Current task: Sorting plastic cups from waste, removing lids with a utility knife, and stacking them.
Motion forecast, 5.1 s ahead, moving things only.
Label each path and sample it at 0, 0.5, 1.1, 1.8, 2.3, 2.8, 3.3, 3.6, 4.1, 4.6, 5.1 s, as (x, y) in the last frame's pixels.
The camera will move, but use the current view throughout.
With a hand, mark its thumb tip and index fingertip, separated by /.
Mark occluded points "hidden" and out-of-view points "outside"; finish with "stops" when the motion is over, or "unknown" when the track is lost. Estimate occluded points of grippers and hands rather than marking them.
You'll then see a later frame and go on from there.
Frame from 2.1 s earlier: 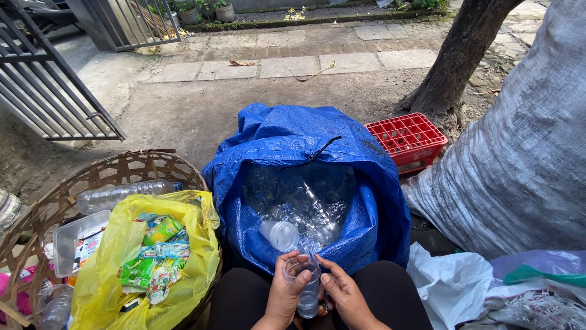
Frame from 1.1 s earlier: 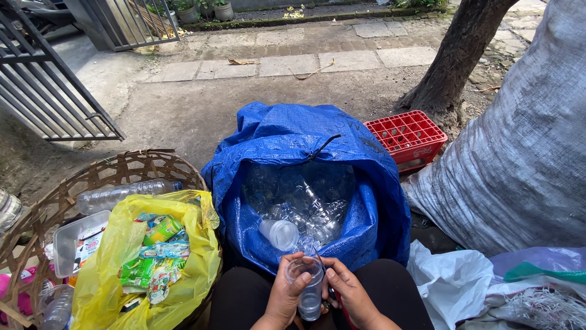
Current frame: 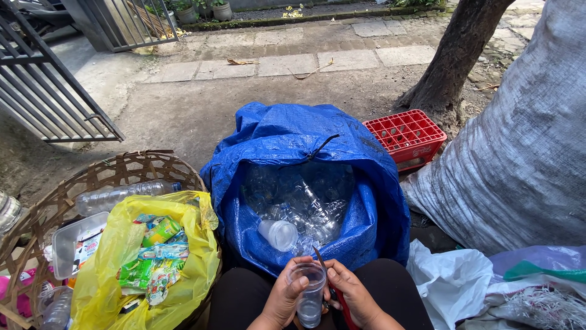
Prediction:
clear plastic cup: (309, 288) (303, 278) (301, 273) (299, 274) (303, 272) (286, 254) (312, 267) (309, 269) (308, 270) (297, 261) (287, 256)
clear plastic cup: (309, 302) (305, 291) (302, 283) (303, 287) (311, 289) (339, 249) (314, 262) (312, 264) (311, 266) (299, 258) (296, 257)
red utility knife: (337, 291) (338, 293) (328, 288) (335, 287) (330, 285) (358, 274) (344, 276) (351, 273) (346, 277) (341, 293) (327, 289)
left hand: (305, 277)/(311, 259) (298, 267)/(295, 245) (317, 278)/(296, 246) (290, 261)/(288, 244) (286, 264)/(291, 245) (303, 270)/(275, 232) (331, 285)/(306, 243) (329, 288)/(306, 243) (332, 292)/(302, 239) (315, 274)/(290, 239) (303, 269)/(300, 243)
right hand: (331, 266)/(315, 268) (331, 269)/(320, 256) (325, 272)/(318, 257) (335, 264)/(326, 254) (307, 296)/(310, 267) (342, 258)/(341, 238) (325, 282)/(321, 249) (331, 265)/(328, 249) (328, 265)/(323, 253) (333, 267)/(323, 248) (317, 282)/(312, 261)

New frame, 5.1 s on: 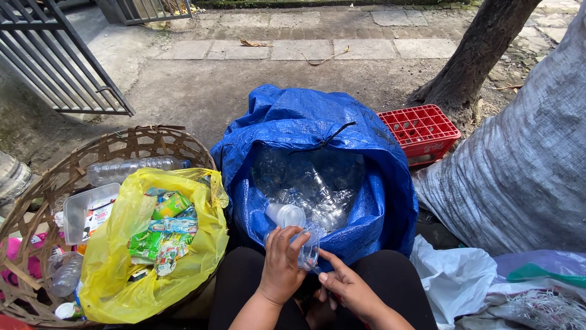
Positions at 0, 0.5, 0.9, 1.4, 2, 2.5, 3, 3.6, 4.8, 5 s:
clear plastic cup: (293, 246) (290, 250) (289, 249) (287, 249) (289, 251) (290, 253) (292, 253) (295, 255) (301, 261) (302, 263)
clear plastic cup: (302, 247) (301, 251) (300, 251) (298, 251) (300, 253) (301, 255) (303, 255) (307, 257) (308, 262) (309, 264)
left hand: (308, 260)/(308, 233) (303, 260)/(315, 238) (306, 257)/(314, 238) (302, 260)/(308, 236) (305, 262)/(311, 239) (310, 266)/(312, 240) (309, 266)/(312, 238) (312, 271)/(314, 241) (309, 278)/(313, 243) (311, 281)/(315, 246)

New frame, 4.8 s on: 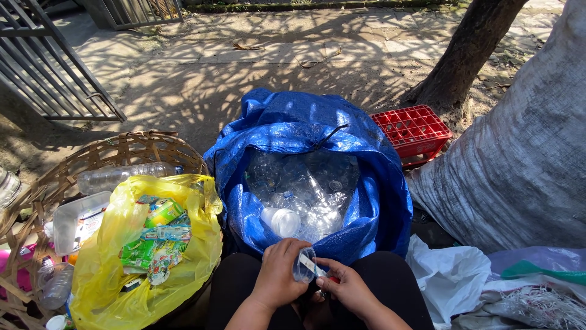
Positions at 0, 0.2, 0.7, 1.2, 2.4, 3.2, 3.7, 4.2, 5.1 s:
clear plastic cup: (299, 264) (300, 266) (300, 267) (304, 262) (302, 270) (299, 268) (298, 258) (301, 266) (305, 274)
red utility knife: (323, 274) (324, 275) (326, 277) (327, 271) (326, 275) (347, 284) (329, 281) (327, 276) (334, 283)
left hand: (307, 280)/(309, 245) (309, 283)/(312, 248) (310, 287)/(311, 248) (317, 284)/(310, 235) (315, 290)/(311, 247) (304, 265)/(297, 234) (316, 275)/(298, 240) (319, 284)/(310, 247) (309, 257)/(297, 231)
right hand: (318, 282)/(314, 262) (319, 282)/(315, 261) (320, 283)/(314, 263) (321, 275)/(317, 257) (324, 280)/(319, 259) (333, 254)/(324, 248) (324, 268)/(316, 252) (323, 276)/(320, 261) (326, 265)/(319, 245)

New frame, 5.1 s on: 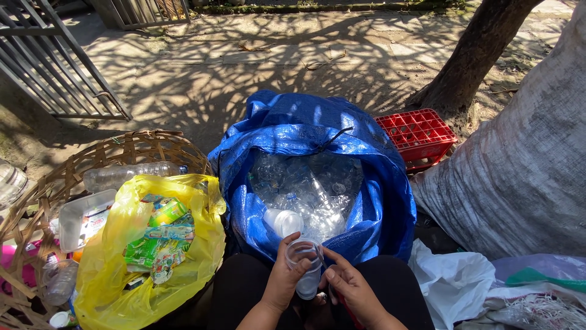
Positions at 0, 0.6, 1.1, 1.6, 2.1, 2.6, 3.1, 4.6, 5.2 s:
clear plastic cup: (307, 276) (307, 287) (310, 292) (309, 287) (310, 284) (311, 282) stops
clear plastic cup: (305, 264) (304, 274) (307, 278) (306, 273) (307, 270) (309, 269) (312, 267) stops
red utility knife: (335, 286) (330, 279) (327, 272) (326, 270) (329, 274) (334, 284) (341, 287) stops
left hand: (310, 259)/(299, 233) (305, 252)/(303, 245) (305, 253)/(306, 252) (309, 255)/(297, 248) (309, 256)/(297, 244) (317, 260)/(299, 243) (322, 266)/(304, 241) (325, 267)/(305, 243) (323, 271)/(311, 244)
right hand: (327, 268)/(321, 247) (323, 270)/(322, 245) (322, 267)/(321, 250) (323, 264)/(320, 247) (324, 265)/(320, 246) (331, 260)/(322, 246) (336, 257)/(324, 246) stops

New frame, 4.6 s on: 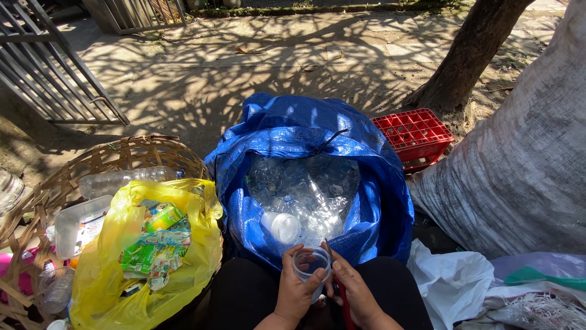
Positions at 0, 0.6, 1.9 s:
left hand: (324, 269)/(303, 245) (322, 273)/(310, 247) (314, 272)/(316, 248)
right hand: (333, 259)/(322, 245) (336, 259)/(320, 250) (337, 259)/(318, 258)

